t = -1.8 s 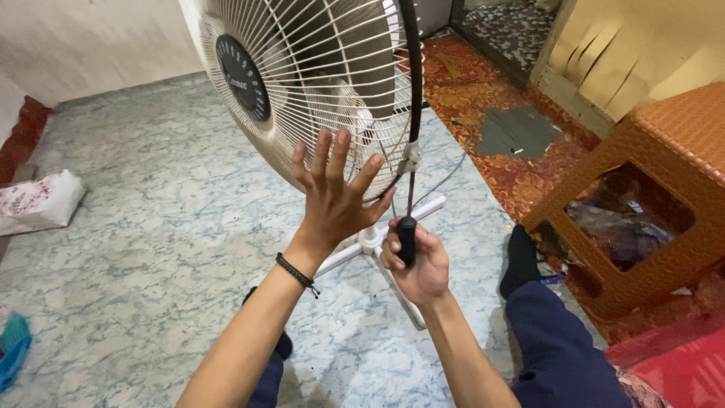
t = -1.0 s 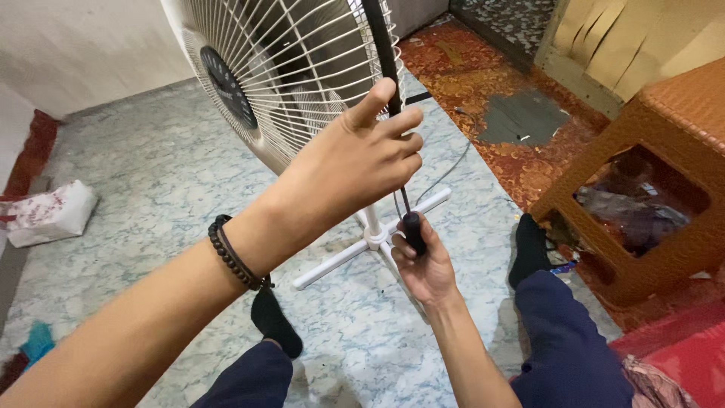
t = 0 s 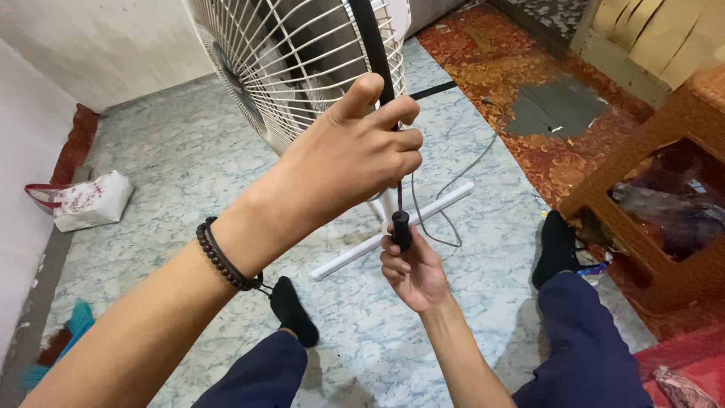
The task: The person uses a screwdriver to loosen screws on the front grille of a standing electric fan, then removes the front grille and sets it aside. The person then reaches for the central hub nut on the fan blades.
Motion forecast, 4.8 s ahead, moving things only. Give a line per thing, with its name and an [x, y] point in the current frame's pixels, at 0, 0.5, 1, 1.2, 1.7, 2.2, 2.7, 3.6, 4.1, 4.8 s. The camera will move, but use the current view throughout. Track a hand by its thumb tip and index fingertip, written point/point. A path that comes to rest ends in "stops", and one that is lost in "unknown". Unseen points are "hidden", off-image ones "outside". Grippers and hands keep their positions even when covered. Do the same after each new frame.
right hand: [416, 227]/[392, 231] [416, 227]/[390, 227] [428, 230]/[405, 222] [422, 224]/[400, 227] [440, 218]/[412, 220] [422, 226]/[405, 219] [424, 221]/[408, 220] [407, 234]/[393, 223] [399, 236]/[395, 219] [414, 229]/[395, 221]

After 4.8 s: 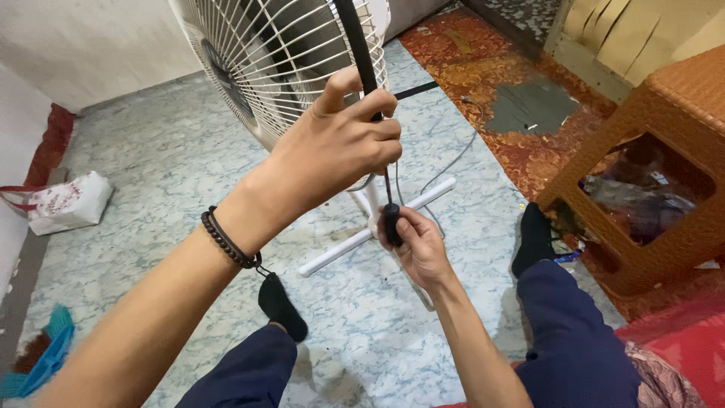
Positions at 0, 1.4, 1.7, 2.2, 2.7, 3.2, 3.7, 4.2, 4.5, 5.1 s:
left hand: [386, 156]/[371, 156] [379, 160]/[393, 138] [376, 149]/[403, 125] [380, 156]/[394, 138] [386, 149]/[393, 139] [390, 150]/[397, 139] [390, 151]/[396, 139] [389, 154]/[394, 144] stops
right hand: [401, 220]/[383, 212] [397, 222]/[384, 213] [398, 222]/[386, 210] [402, 219]/[382, 217] [399, 216]/[376, 213] [390, 221]/[388, 206] [398, 215]/[379, 207] [395, 217]/[380, 205] [399, 216]/[380, 208] [393, 219]/[394, 200]

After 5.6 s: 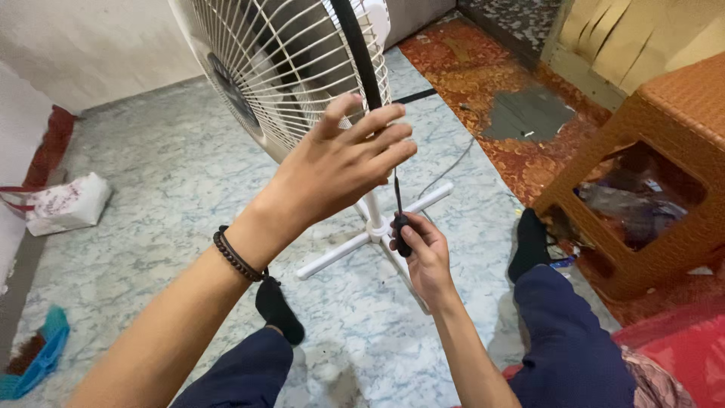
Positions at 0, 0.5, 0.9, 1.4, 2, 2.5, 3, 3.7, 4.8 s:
black-handled screwdriver: [401, 219] [404, 221] [404, 224] [410, 223] [450, 287] [453, 307] [457, 309] [440, 268] [444, 318]
left hand: [385, 166]/[403, 143] [388, 180]/[401, 145] [381, 196]/[319, 159] [386, 219]/[326, 193] [362, 230]/[337, 212] [355, 229]/[354, 216] [354, 225]/[359, 215] [423, 285]/[421, 275] [426, 332]/[426, 325]
right hand: [405, 227]/[399, 216] [412, 227]/[402, 217] [415, 228]/[404, 222] [417, 233]/[410, 223] [446, 292]/[454, 291] [451, 311]/[459, 310] [449, 314]/[466, 309] [436, 280]/[448, 266] [442, 324]/[451, 315]

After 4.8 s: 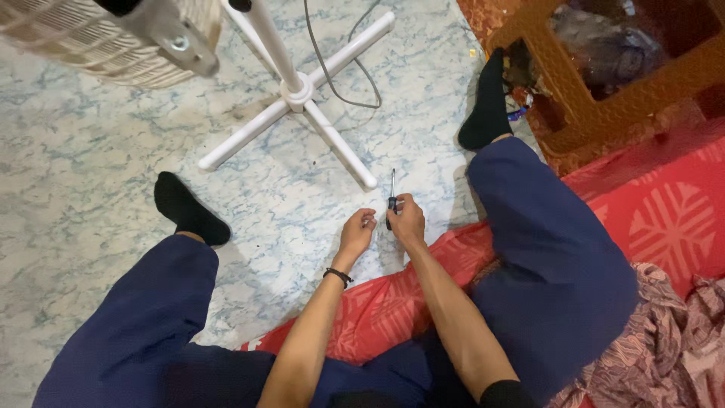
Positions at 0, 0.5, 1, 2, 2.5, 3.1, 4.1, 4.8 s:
black-handled screwdriver: [392, 201] [390, 198] [371, 272] stops
white standing electric fan: [193, 40] [193, 40] [193, 40] outside outside outside outside outside
left hand: [373, 220]/[373, 212] [342, 191]/[340, 181] [153, 79]/[155, 68] outside outside outside outside outside
right hand: [390, 209]/[399, 198] [382, 189]/[400, 177] [381, 11]/outside outside outside outside unknown

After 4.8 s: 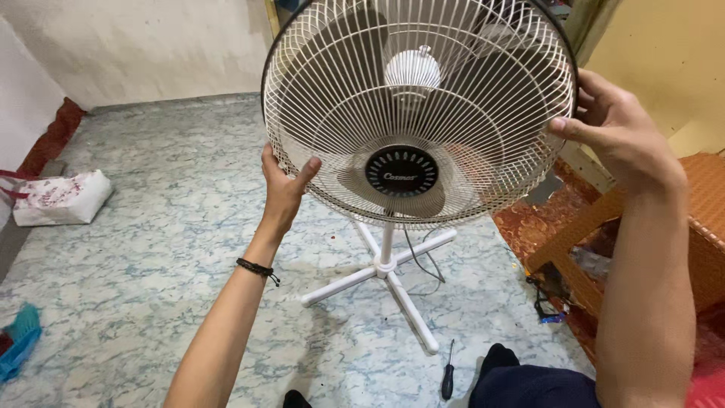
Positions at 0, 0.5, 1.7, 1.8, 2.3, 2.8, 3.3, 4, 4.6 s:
white standing electric fan: [412, 130] [424, 128] [421, 123] [424, 122] [418, 131] [414, 133] [417, 134] [423, 137] [437, 139]
left hand: [316, 164]/[274, 138] [338, 171]/[278, 151] [262, 120]/[273, 122] [264, 118]/[274, 118] [263, 111]/[275, 110] [265, 108]/[272, 107] [282, 112]/[274, 113] [276, 103]/[283, 103] [291, 100]/[303, 95]
right hand: [550, 128]/[555, 73] [560, 106]/[583, 57] [553, 55]/[589, 30] [547, 49]/[591, 23] [574, 48]/[568, 41] [584, 44]/[570, 49] [590, 29]/[580, 46] [486, 67]/[547, 18] [377, 98]/[403, 43]

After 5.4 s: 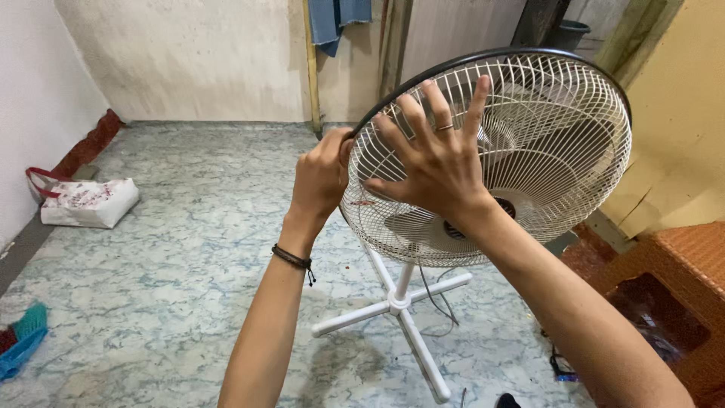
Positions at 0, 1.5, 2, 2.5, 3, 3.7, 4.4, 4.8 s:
left hand: [351, 139]/[352, 133] [344, 155]/[347, 134] [344, 153]/[348, 138] [345, 159]/[349, 138] [343, 167]/[349, 153] [338, 172]/[350, 162] [337, 182]/[356, 170] [341, 204]/[365, 193]
right hand: [361, 182]/[386, 122] [385, 159]/[393, 126] [389, 167]/[374, 147] [386, 180]/[366, 160] [389, 179]/[371, 153] [392, 176]/[377, 156] stops

